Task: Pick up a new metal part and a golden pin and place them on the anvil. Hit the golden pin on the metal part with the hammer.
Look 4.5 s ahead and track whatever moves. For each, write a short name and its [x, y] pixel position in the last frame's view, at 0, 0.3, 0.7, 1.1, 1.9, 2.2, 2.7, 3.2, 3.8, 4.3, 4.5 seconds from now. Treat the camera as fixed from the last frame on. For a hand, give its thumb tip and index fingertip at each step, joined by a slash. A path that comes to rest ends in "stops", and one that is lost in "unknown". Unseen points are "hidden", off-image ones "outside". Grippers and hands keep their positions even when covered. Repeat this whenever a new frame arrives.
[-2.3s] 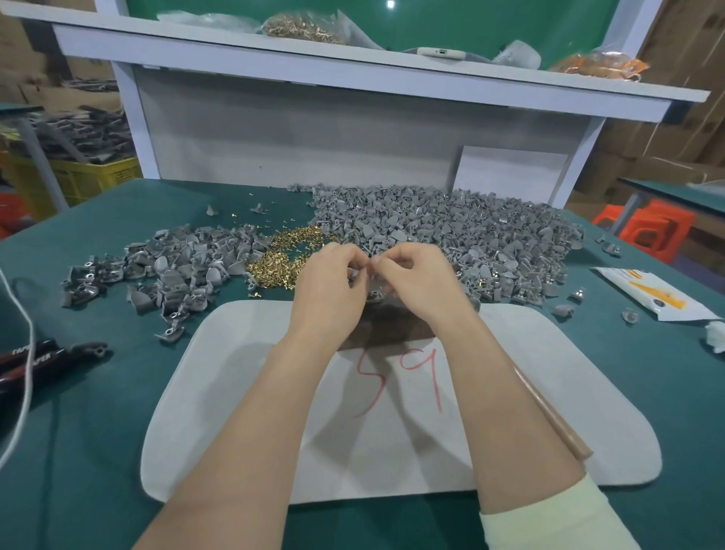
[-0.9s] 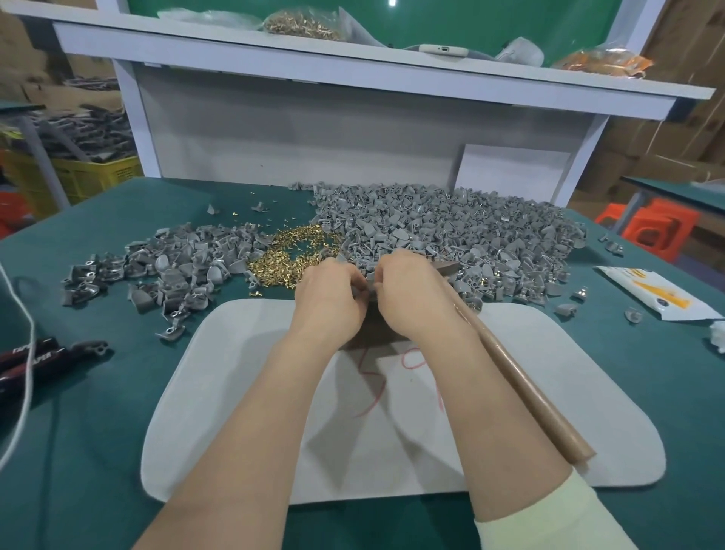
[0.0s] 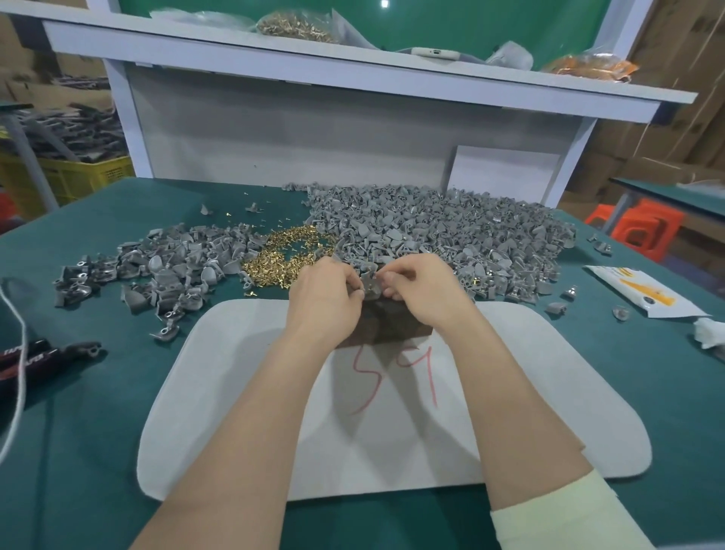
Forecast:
wooden-handled hammer: [495, 358] [495, 358] [495, 358] [495, 358] [495, 358] [495, 358] [495, 358] [434, 283] [478, 303] [483, 284] [478, 301]
small grey metal part: [370, 289] [364, 290] [365, 289] [367, 288] [364, 288] [364, 287] [364, 288] [367, 289] [348, 287] stops
left hand: [356, 284]/[360, 286] [355, 286]/[361, 288] [354, 286]/[359, 287] [357, 286]/[360, 288] [355, 284]/[359, 286] [354, 285]/[358, 287] [352, 285]/[360, 287] [353, 285]/[357, 291] [341, 283]/[339, 288] [340, 284]/[340, 297] [341, 286]/[340, 295]
right hand: [384, 275]/[372, 281] [368, 278]/[367, 287] [372, 277]/[367, 286] [375, 279]/[370, 291] [373, 279]/[369, 279] [373, 281]/[370, 282] [376, 280]/[367, 278] [437, 285]/[452, 301] [415, 269]/[404, 240] [423, 243]/[411, 209] [400, 275]/[382, 248]

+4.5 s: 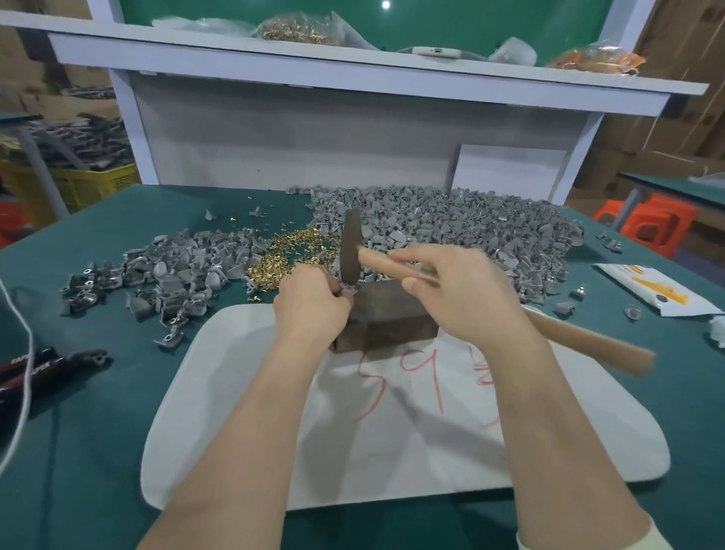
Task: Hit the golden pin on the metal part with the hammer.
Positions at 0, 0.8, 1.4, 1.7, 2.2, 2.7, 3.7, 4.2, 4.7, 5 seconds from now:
wooden-handled hammer: [485, 302] [443, 314] [385, 254] [394, 251] [493, 296] [494, 305] [490, 302] [497, 310] [451, 273] [439, 293]
small grey metal part: [349, 291] [372, 291] [373, 290] [369, 290] [354, 290] [355, 290] [351, 290] [354, 290] [363, 287] [374, 290]
left hand: [346, 288]/[345, 297] [370, 296]/[365, 311] [371, 295]/[371, 301] [365, 295]/[363, 302] [346, 287]/[344, 294] [346, 288]/[343, 302] [345, 289]/[342, 304] [347, 289]/[345, 303] [354, 284]/[357, 294] [365, 287]/[367, 293]
right hand: [405, 276]/[386, 248] [378, 281]/[375, 285] [383, 278]/[375, 267] [396, 272]/[380, 252] [417, 257]/[402, 224] [413, 266]/[397, 234] [418, 260]/[405, 225] [411, 271]/[394, 239] [446, 284]/[448, 275] [442, 300]/[441, 298]

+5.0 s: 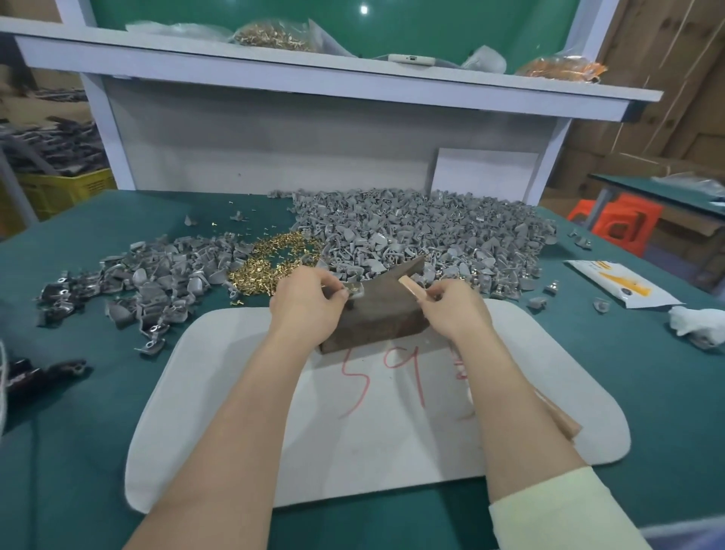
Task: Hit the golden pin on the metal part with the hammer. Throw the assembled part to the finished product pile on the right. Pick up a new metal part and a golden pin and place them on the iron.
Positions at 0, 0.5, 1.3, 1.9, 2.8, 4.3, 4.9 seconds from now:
wooden-handled hammer: [417, 291] [491, 362] stops
small grey metal part: hidden hidden hidden [263, 246] [245, 218] [354, 273] [353, 289]
golden pin: hidden hidden hidden hidden hidden [362, 270] [358, 286]
left hand: [346, 288]/[348, 294] [345, 278]/[348, 276] [210, 252]/[193, 236] [270, 247]/[270, 245] [243, 224]/[237, 222] [354, 274]/[351, 269] [351, 290]/[351, 289]
right hand: [421, 299]/[420, 297] [356, 276]/[344, 275] [225, 280]/[225, 284] [269, 240]/[267, 238] [281, 253]/[274, 255] [364, 263]/[363, 272] [360, 284]/[359, 286]

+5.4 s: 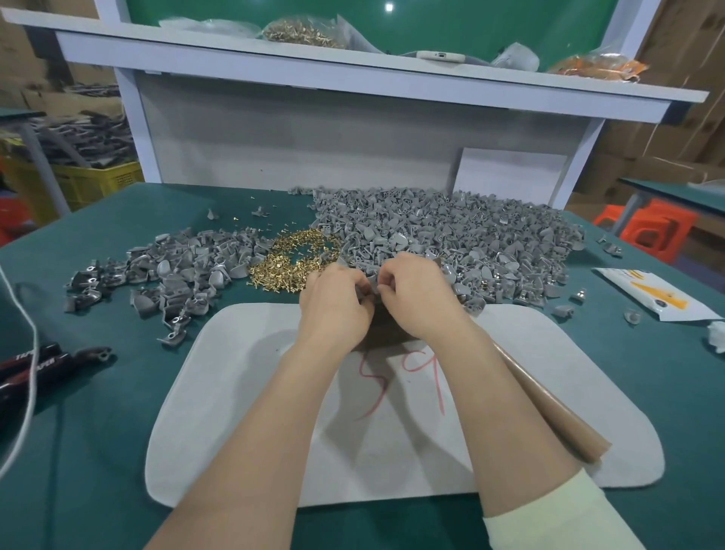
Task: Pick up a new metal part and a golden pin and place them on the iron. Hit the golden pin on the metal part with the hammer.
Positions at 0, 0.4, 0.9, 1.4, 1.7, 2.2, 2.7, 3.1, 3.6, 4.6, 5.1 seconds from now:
wooden-handled hammer: [523, 379] [523, 379] [523, 379] [523, 379] [523, 379] [523, 379] [523, 379] [523, 379] [523, 379] [491, 312] [495, 298]
small grey metal part: [375, 291] [374, 291] [374, 290] [374, 291] [374, 293] [377, 292] [375, 292] [375, 292] [375, 291] [357, 289] [355, 289]
left hand: [367, 290]/[369, 289] [366, 288]/[368, 289] [366, 287]/[369, 289] [365, 287]/[367, 287] [366, 287]/[367, 289] [364, 290]/[367, 290] [366, 289]/[367, 290] [367, 289]/[368, 291] [368, 293]/[368, 292] [352, 289]/[349, 290] [349, 288]/[350, 298]
right hand: [378, 279]/[379, 285] [383, 281]/[378, 285] [380, 282]/[377, 291] [383, 275]/[378, 286] [384, 278]/[378, 290] [382, 278]/[376, 282] [384, 280]/[377, 291] [385, 280]/[378, 293] [384, 282]/[378, 296] [420, 272]/[404, 232] [420, 263]/[400, 219]

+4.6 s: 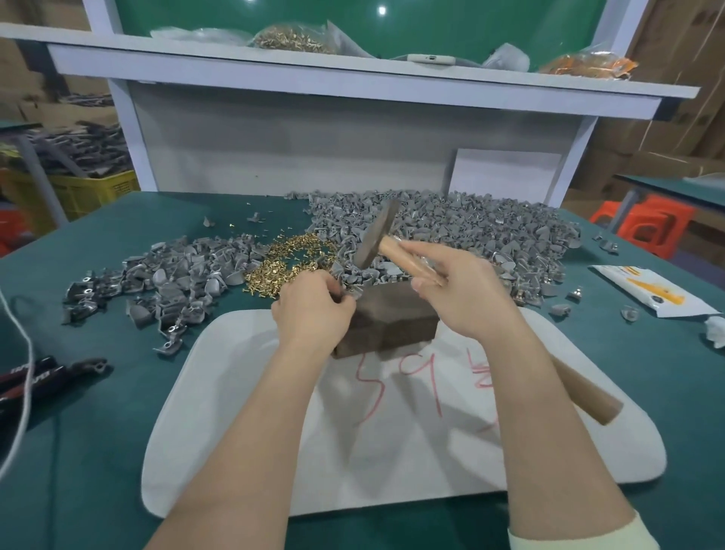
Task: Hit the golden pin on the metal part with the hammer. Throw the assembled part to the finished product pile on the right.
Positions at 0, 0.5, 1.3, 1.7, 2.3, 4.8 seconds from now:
wooden-handled hammer: [481, 315] [485, 301] [485, 321] [485, 322] [435, 297] [483, 361]
small grey metal part: [352, 294] [351, 293] [350, 296] [349, 299] [367, 299] hidden
left hand: [347, 293]/[345, 295] [345, 293]/[345, 303] [344, 293]/[346, 302] [346, 296]/[346, 303] [357, 291]/[361, 296] [243, 230]/[234, 204]
right hand: [414, 275]/[398, 236] [414, 266]/[393, 223] [407, 283]/[380, 245] [403, 291]/[374, 256] [436, 302]/[435, 298] unknown

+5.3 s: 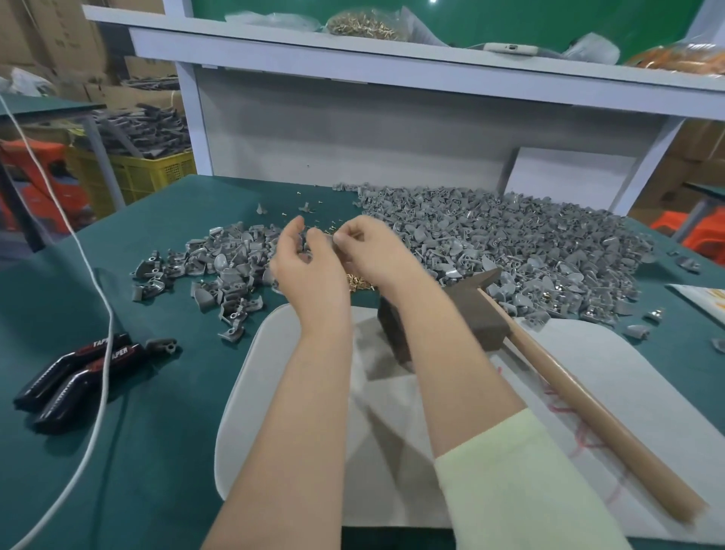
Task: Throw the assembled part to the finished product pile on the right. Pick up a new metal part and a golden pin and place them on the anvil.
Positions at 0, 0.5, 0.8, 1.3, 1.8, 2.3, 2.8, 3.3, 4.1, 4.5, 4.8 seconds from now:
small grey metal part: [330, 238] [333, 237] [340, 231] [342, 231] [439, 274] [445, 302] [439, 300] [440, 302] [446, 301] [439, 300] [438, 299]
golden pin: hidden hidden hidden hidden [448, 261] [446, 291] hidden hidden [450, 292] hidden hidden
left hand: [311, 231]/[305, 214] [329, 242]/[326, 234] [332, 235]/[330, 229] [335, 238]/[335, 231] [427, 270]/[433, 267] [437, 296]/[438, 295] stops
right hand: [337, 235]/[333, 239] [357, 277]/[348, 277] [337, 280]/[335, 282] [335, 269]/[333, 275] [450, 254]/[450, 255] [446, 293]/[443, 296] [446, 291]/[441, 298] [448, 292]/[445, 301] [460, 291]/[445, 291] [445, 296]/[436, 292] [445, 294]/[439, 294]

